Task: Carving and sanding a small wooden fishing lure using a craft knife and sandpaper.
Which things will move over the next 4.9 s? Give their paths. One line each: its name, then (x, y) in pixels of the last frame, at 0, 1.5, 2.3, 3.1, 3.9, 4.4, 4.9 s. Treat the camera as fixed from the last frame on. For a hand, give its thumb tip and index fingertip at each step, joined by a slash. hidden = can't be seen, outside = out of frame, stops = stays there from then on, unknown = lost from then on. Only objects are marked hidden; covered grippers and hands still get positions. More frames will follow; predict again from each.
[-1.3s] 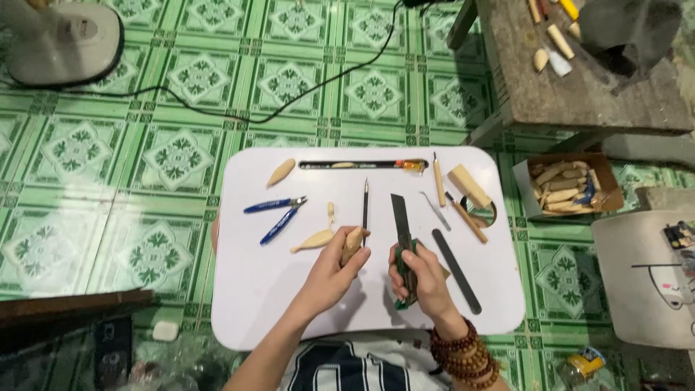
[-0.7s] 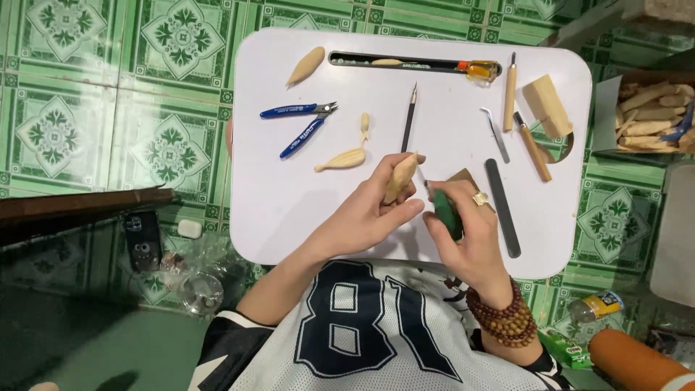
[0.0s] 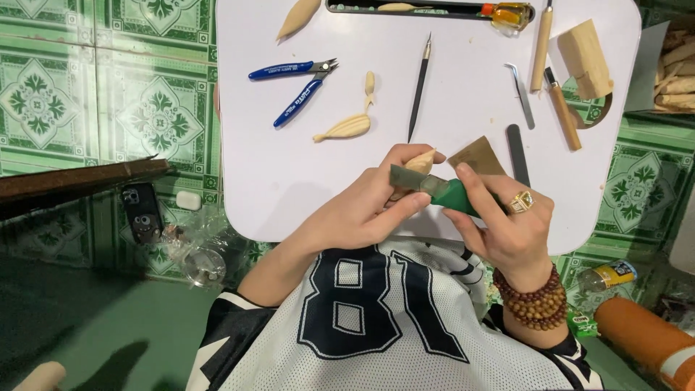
green-handled craft knife: (450, 194) (447, 200) (475, 197) (450, 206) (450, 209) (448, 205) (449, 203)
smooth tapered wooden lure body: (416, 167) (437, 167) (419, 173) (438, 180) (422, 189) (422, 180) (424, 179)
left hand: (420, 192)/(438, 152) (428, 196)/(440, 145) (409, 174)/(428, 160) (436, 206)/(441, 165) (434, 215)/(424, 188) (432, 210)/(427, 172) (436, 201)/(422, 179)
right hand: (446, 207)/(457, 167) (444, 216)/(464, 177) (464, 210)/(489, 171) (446, 221)/(468, 185) (447, 226)/(463, 187) (442, 222)/(460, 183) (436, 215)/(459, 178)

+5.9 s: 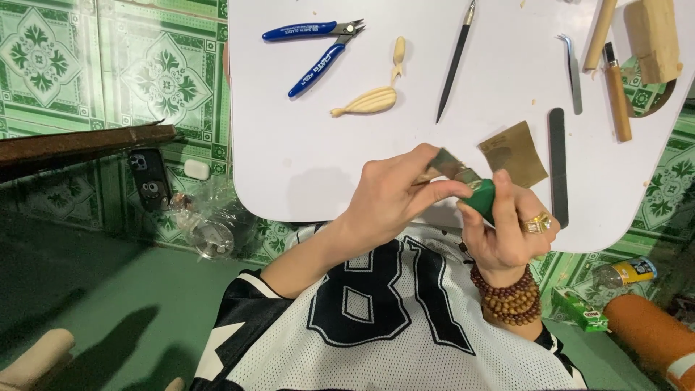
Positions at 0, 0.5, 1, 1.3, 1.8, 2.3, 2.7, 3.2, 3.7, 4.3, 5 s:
green-handled craft knife: (481, 197) (534, 178) (494, 171) (499, 174) (504, 170) (502, 172) (499, 168) (492, 171) (481, 165) stops
smooth tapered wooden lure body: (413, 153) (389, 146) (373, 138) (365, 144) (355, 143) stops
black smartphone: (150, 179) (150, 179) (150, 179) (150, 179) (150, 179) (144, 176) (141, 188) (115, 225) (383, 227) (439, 287) (383, 250)
left hand: (461, 190)/(453, 172) (391, 154)/(383, 141) (362, 149)/(353, 145) (330, 157)/(325, 150) (136, 187)/(116, 223) (168, 181)/(122, 177) (168, 193)/(121, 187) (133, 240)/(129, 200) (410, 268)/(381, 193) (405, 288)/(411, 266) (372, 224)/(371, 240)
right hand: (460, 205)/(494, 170) (509, 173)/(550, 144) (475, 173)/(504, 146) (482, 174)/(511, 146) (486, 172)/(513, 146) (485, 173)/(511, 147) (483, 169)/(507, 144) (486, 174)/(514, 154) (433, 332)/(443, 233) (465, 291)/(443, 254) (385, 285)/(384, 232)

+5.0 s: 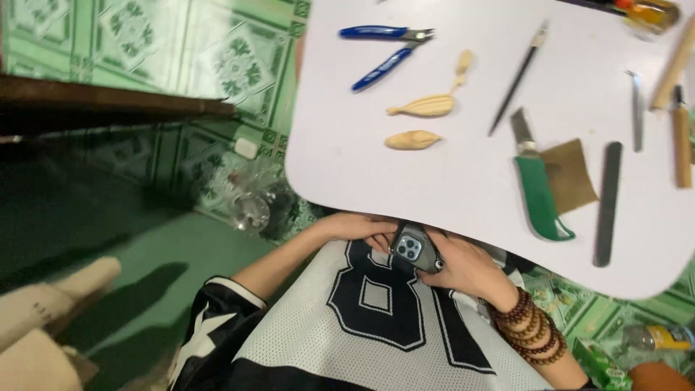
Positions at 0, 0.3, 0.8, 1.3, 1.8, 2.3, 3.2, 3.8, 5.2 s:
black smartphone: (416, 249) (337, 244) (283, 234) (276, 223) (272, 223) (249, 226) (265, 213) (281, 220) (303, 211)
clear plastic bag with cup: (256, 200) (256, 200) (252, 191) (241, 178) (224, 177) (232, 177) stops
left hand: (409, 223)/(402, 240) (323, 209)/(321, 204) (275, 209)/(263, 189) (263, 205)/(261, 175) (251, 198)/(245, 182) (276, 167)/(261, 156) (303, 135)/(291, 118) (273, 162)/(244, 171) (379, 150)/(379, 146)
right hand: (412, 283)/(420, 233) (366, 273)/(357, 217) (308, 248)/(299, 222) (298, 225)/(281, 216) (308, 225)/(278, 208) (296, 223)/(265, 224) (294, 188)/(269, 226) (303, 246)/(275, 219) (416, 244)/(407, 221)

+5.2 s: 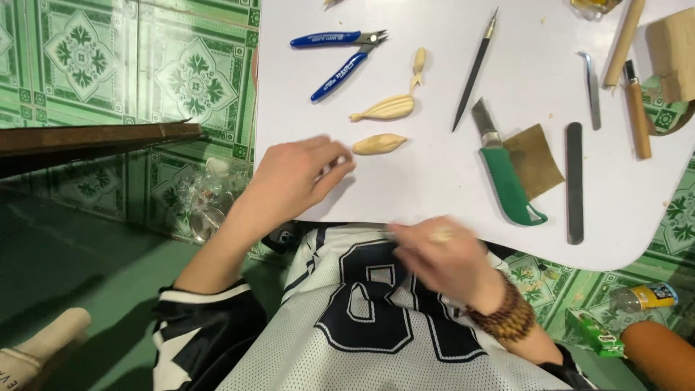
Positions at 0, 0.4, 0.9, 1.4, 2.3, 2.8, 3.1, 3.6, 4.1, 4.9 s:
green-handled craft knife: (504, 174) (501, 175) (495, 169) (495, 170) (495, 169) (517, 178) (536, 189) (491, 225) (483, 222) (497, 224)
grooved teardrop wooden carving: (388, 109) (393, 110) (378, 99) (376, 94) (384, 89) (380, 92) (377, 94) (372, 98) stops
small wooden carving with forked tail: (418, 67) (418, 67) (418, 67) (418, 67) (418, 67) (432, 76) (444, 83) (473, 165) (482, 170) (485, 177)
left hand: (349, 165)/(349, 160) (389, 124)/(388, 92) (383, 115)/(368, 88) (377, 109)/(357, 87) (387, 96)/(375, 77) (433, 70)/(418, 62) (454, 82)/(465, 68) (457, 165)/(478, 134) (456, 178)/(489, 153) (458, 192)/(484, 161)
right hand: (400, 249)/(388, 229) (489, 186)/(521, 161) (492, 183)/(513, 161) (488, 181)/(511, 157) (487, 175)/(511, 156) (514, 184)/(534, 162) (531, 199)/(555, 175) (483, 232)/(497, 200) (474, 225)/(490, 191) (488, 226)/(511, 195)

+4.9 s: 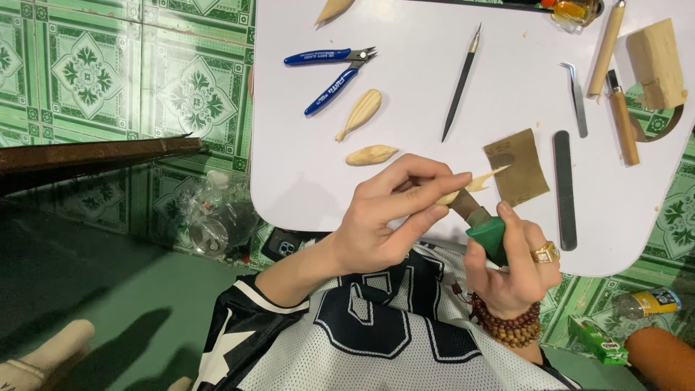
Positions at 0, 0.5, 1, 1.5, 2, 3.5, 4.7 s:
small wooden carving with forked tail: (467, 188) (456, 180) (446, 186) (444, 189) (439, 194) (430, 189) (443, 191)
left hand: (442, 203)/(464, 173) (439, 194)/(452, 166) (443, 196)/(465, 160) (450, 201)/(474, 179) (453, 202)/(466, 181) (433, 188)/(463, 185) (455, 206)/(467, 177)

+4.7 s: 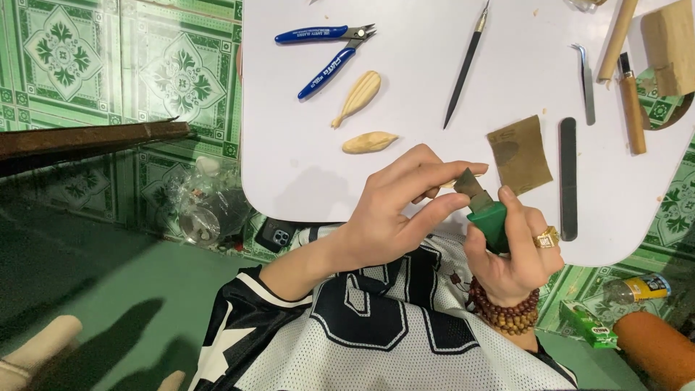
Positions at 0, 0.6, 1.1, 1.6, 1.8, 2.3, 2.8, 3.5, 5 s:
green-handled craft knife: (489, 220) (489, 222) (521, 223) (488, 227) (486, 224) (485, 223) (488, 222) (515, 220) (482, 223)
small wooden carving with forked tail: (447, 184) (446, 194) (439, 196) (432, 199) (431, 191) (435, 191) (435, 191) (433, 181) (433, 201)
left hand: (461, 199)/(474, 168) (460, 202)/(473, 174) (456, 197)/(477, 187) (451, 196)/(476, 184) (447, 188)/(466, 181) (459, 201)/(475, 179) (461, 203)/(469, 179) (452, 189)/(462, 164) (458, 209)/(463, 194)
right hand: (475, 227)/(504, 192) (476, 230)/(509, 197) (508, 222)/(532, 196) (476, 232)/(496, 198) (475, 229)/(497, 195) (473, 230)/(501, 195) (476, 229)/(509, 195) (499, 225)/(529, 191) (472, 235)/(501, 199)

